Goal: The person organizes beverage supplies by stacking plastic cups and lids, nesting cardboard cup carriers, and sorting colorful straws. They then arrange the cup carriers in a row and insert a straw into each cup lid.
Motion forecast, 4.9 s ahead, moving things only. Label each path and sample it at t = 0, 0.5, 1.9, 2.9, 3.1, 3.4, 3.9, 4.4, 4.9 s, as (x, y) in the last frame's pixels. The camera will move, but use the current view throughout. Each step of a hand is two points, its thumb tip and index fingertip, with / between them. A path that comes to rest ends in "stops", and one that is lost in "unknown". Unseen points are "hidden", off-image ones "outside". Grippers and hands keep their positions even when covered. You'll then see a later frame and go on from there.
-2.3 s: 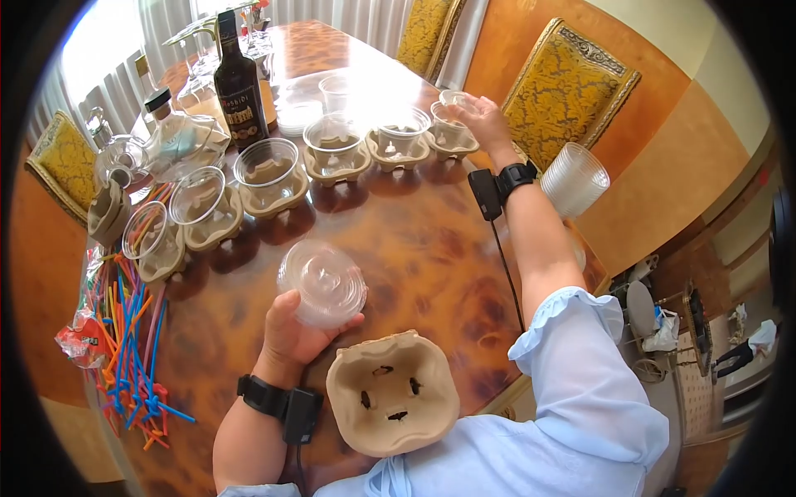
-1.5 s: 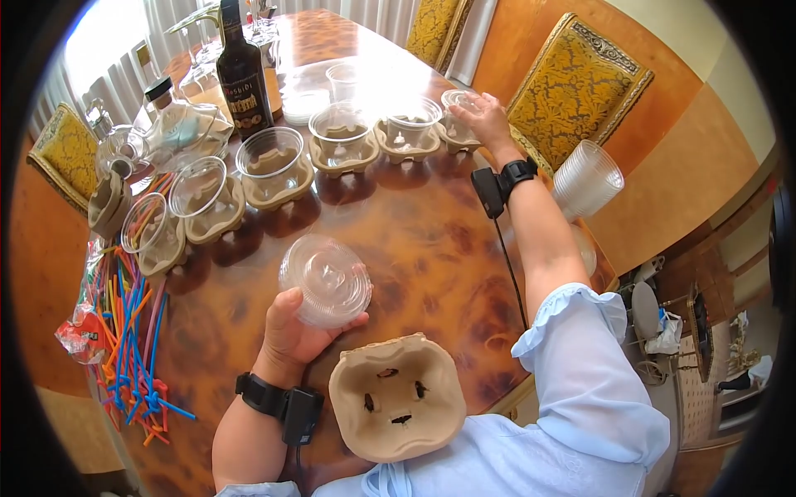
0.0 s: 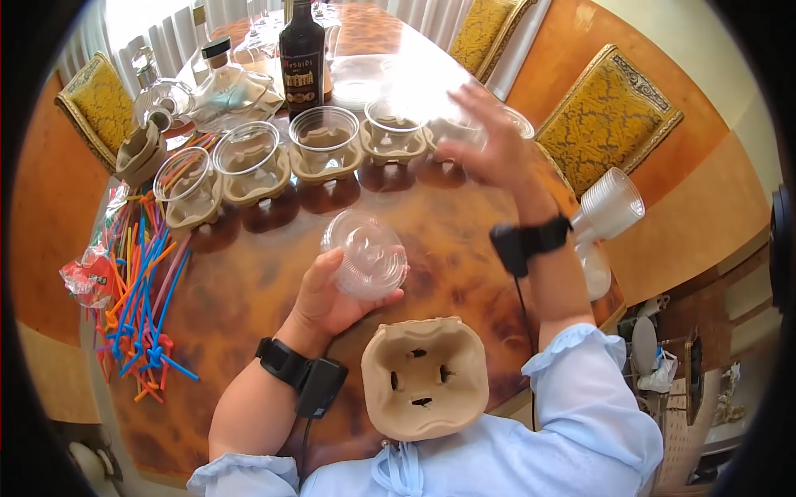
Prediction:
stack of clear plastic lids: (364, 255) (364, 254) (297, 266) (283, 265) (281, 270) (279, 267) (282, 264) (282, 267) (275, 267)
clear plastic lid: hidden hidden (390, 112) (364, 128) stops
clear plastic lid: hidden hidden hidden hidden hidden (258, 203) (298, 129) (302, 133) (268, 151)
left hand: (334, 246)/(378, 225) (334, 246)/(377, 226) (249, 252)/(313, 236) (235, 255)/(297, 231) (232, 257)/(289, 226) (235, 256)/(296, 231) (242, 254)/(295, 234) (239, 254)/(297, 236) (228, 260)/(290, 227)
right hand: (438, 158)/(443, 101) (441, 124)/(450, 101) (386, 123)/(398, 90) (328, 257)/(280, 174) (319, 314)/(253, 242) (315, 244)/(276, 174) (303, 155)/(309, 113) (305, 158)/(312, 115) (307, 310)/(248, 227)

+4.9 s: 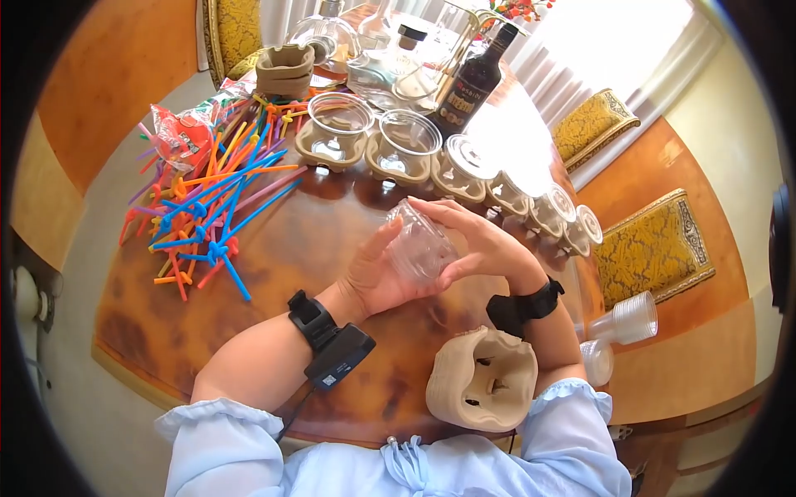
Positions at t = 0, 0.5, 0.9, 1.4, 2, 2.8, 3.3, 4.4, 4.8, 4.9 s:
stack of clear plastic lids: (419, 242) (408, 241) (410, 242) (410, 243) (409, 242) (390, 225) (392, 228) (396, 229) (414, 235) (426, 241)
left hand: (392, 213)/(439, 218) (391, 211)/(425, 223) (394, 212)/(425, 225) (393, 212)/(429, 225) (390, 211)/(427, 224) (349, 195)/(407, 192) (368, 198)/(406, 210) (371, 196)/(415, 214) (375, 201)/(437, 215) (379, 204)/(440, 218)
right hand: (437, 289)/(414, 198) (401, 157)/(411, 107) (389, 163)/(398, 116) (390, 155)/(393, 112) (389, 165)/(390, 117) (407, 236)/(374, 146) (326, 128)/(327, 80) (310, 143)/(314, 100) (439, 244)/(417, 193) (448, 279)/(428, 233)

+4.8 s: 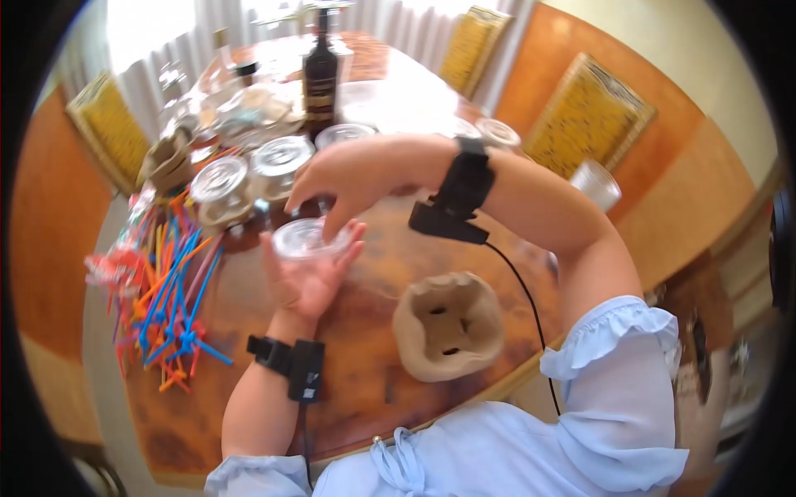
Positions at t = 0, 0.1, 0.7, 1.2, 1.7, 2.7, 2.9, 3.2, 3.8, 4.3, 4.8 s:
stack of clear plastic lids: (310, 240) (321, 240) (539, 170) (579, 243) (574, 242) hidden hidden hidden hidden hidden hidden
bunch of mostly blue knotted straws: (177, 304) (177, 304) (177, 304) (177, 304) (177, 304) (177, 304) (177, 304) (177, 304) (175, 314) (175, 271) (173, 148)
left hand: (262, 234)/(325, 211) (268, 233)/(329, 212) (328, 248)/(385, 234) (361, 262)/(389, 248) (358, 263)/(385, 249) (314, 342)/(317, 320) (319, 349)/(319, 327) (316, 358)/(309, 333) (315, 359)/(311, 336) (316, 357)/(311, 334) (280, 328)/(276, 308)
right hand: (327, 236)/(292, 206) (357, 259)/(320, 231) (565, 193)/(552, 176) (590, 254)/(591, 238) (568, 267)/(584, 232) (431, 331)/(410, 288) (302, 327)/(260, 288) (215, 296)/(167, 286) (183, 288)/(165, 287) (182, 267)/(176, 261) (161, 158)/(165, 170)

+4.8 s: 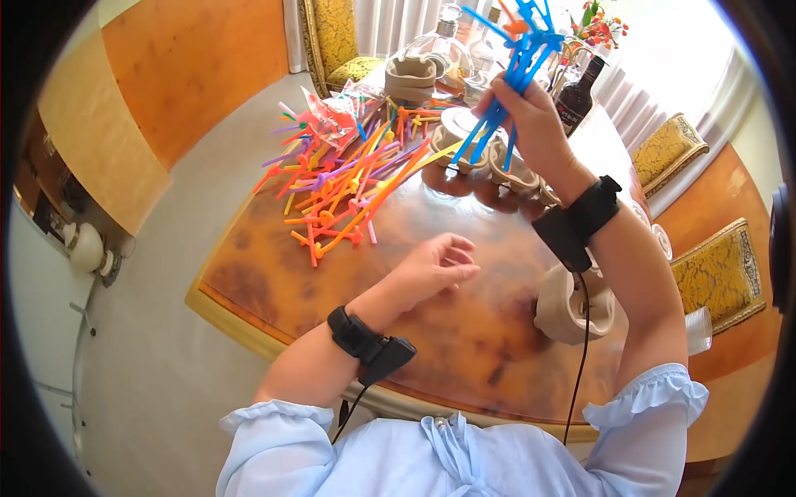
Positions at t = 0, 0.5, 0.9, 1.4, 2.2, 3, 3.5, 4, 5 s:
bunch of mostly blue knotted straws: (510, 84) (510, 148) (580, 154) (463, 202) (419, 204) (424, 201) (426, 203) (428, 201) (473, 204)
blue knotted straw: hidden hidden hidden hidden (536, 69) (495, 72) (495, 75) (490, 70) (493, 103)
orange knotted straw: (514, 30) (503, 92) (583, 98) (445, 185) hidden (416, 176) (417, 177) (420, 177) (476, 206)
yellow knotted straw: (427, 163) (423, 203) (435, 208) (433, 218) (428, 233) (423, 208) (423, 208) (426, 207) (480, 205)
left hand: (477, 268)/(473, 252) (433, 200)/(460, 198) (452, 222)/(466, 219) (475, 240)/(484, 223) (433, 212)/(439, 212) (439, 218)/(447, 214) (440, 219)/(448, 214) (442, 219)/(450, 215) (498, 224)/(504, 228)
right hand: (495, 81)/(486, 90) (497, 150)/(487, 153) (564, 160)/(554, 161) (461, 217)/(454, 221) (537, 54)/(530, 58) (492, 58)/(492, 65) (495, 58)/(494, 65) (485, 57)/(490, 64) (547, 164)/(540, 169)

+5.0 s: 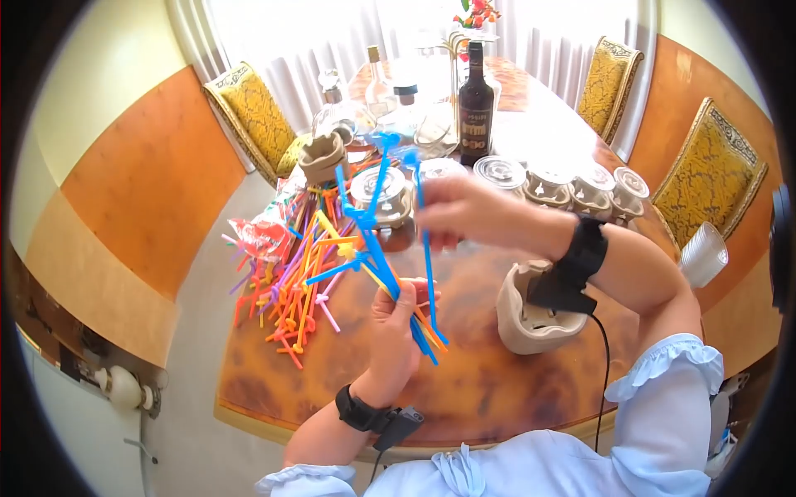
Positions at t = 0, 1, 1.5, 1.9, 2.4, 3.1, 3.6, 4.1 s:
bunch of mostly blue knotted straws: (384, 271) (396, 276) (385, 280) (405, 277) (411, 275) (399, 268) (472, 205) (484, 198)
blue knotted straw: (425, 242) (432, 141) stops
blue knotted straw: hidden hidden (467, 190) (519, 107) (514, 100) (517, 149) stops
orange knotted straw: (381, 276) (404, 259) (397, 281) (420, 279) (427, 278) (418, 264) (624, 120) (580, 120)
yellow knotted straw: (376, 278) (384, 276) (376, 281) (399, 282) (404, 281) (390, 276) (465, 212) (474, 198)
left hand: (408, 283)/(417, 282) (415, 285)/(415, 277) (409, 286)/(415, 285) (421, 289)/(431, 289) (428, 292)/(437, 287) (426, 284)/(430, 277) (483, 205)/(492, 210) (493, 210)/(503, 212)
right hand: (418, 211)/(419, 217) (458, 170)/(462, 162) (463, 157)/(466, 171) (512, 94)/(516, 100) (505, 94)/(508, 99) (518, 175)/(522, 172) (607, 105)/(599, 110) (573, 111)/(572, 117)

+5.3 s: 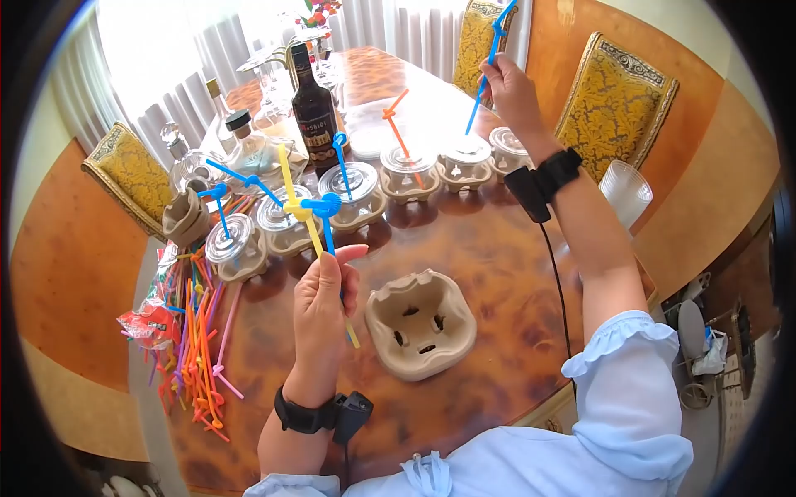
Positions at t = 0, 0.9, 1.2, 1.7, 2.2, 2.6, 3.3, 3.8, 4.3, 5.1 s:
bunch of mostly blue knotted straws: (322, 242) (335, 248) (360, 253) hidden hidden hidden hidden hidden hidden hidden
blue knotted straw: (490, 62) (481, 108) stops
blue knotted straw: (327, 230) (345, 232) (372, 232) (537, 100) (521, 104) (526, 122) (515, 131) stops
yellow knotted straw: (315, 239) (323, 241) (354, 243) (321, 236) (323, 236) (281, 241) (219, 375) (222, 330) stops
left hand: (332, 254)/(361, 250) (350, 260)/(368, 248) (367, 273)/(383, 260) (340, 260)/(361, 252) (340, 259)/(360, 253) (317, 259)/(340, 249) (203, 355)/(223, 340) (239, 299)/(252, 302) (242, 260)/(245, 259) (269, 263)/(273, 265)
right hand: (483, 64)/(483, 72) (457, 156)/(458, 148) (383, 233)/(368, 229) (540, 86)/(540, 87) (519, 91)/(519, 93) (518, 133)/(526, 129) (431, 257)/(418, 274) (386, 266)/(376, 277) (311, 253)/(304, 247) (355, 234)/(353, 237)

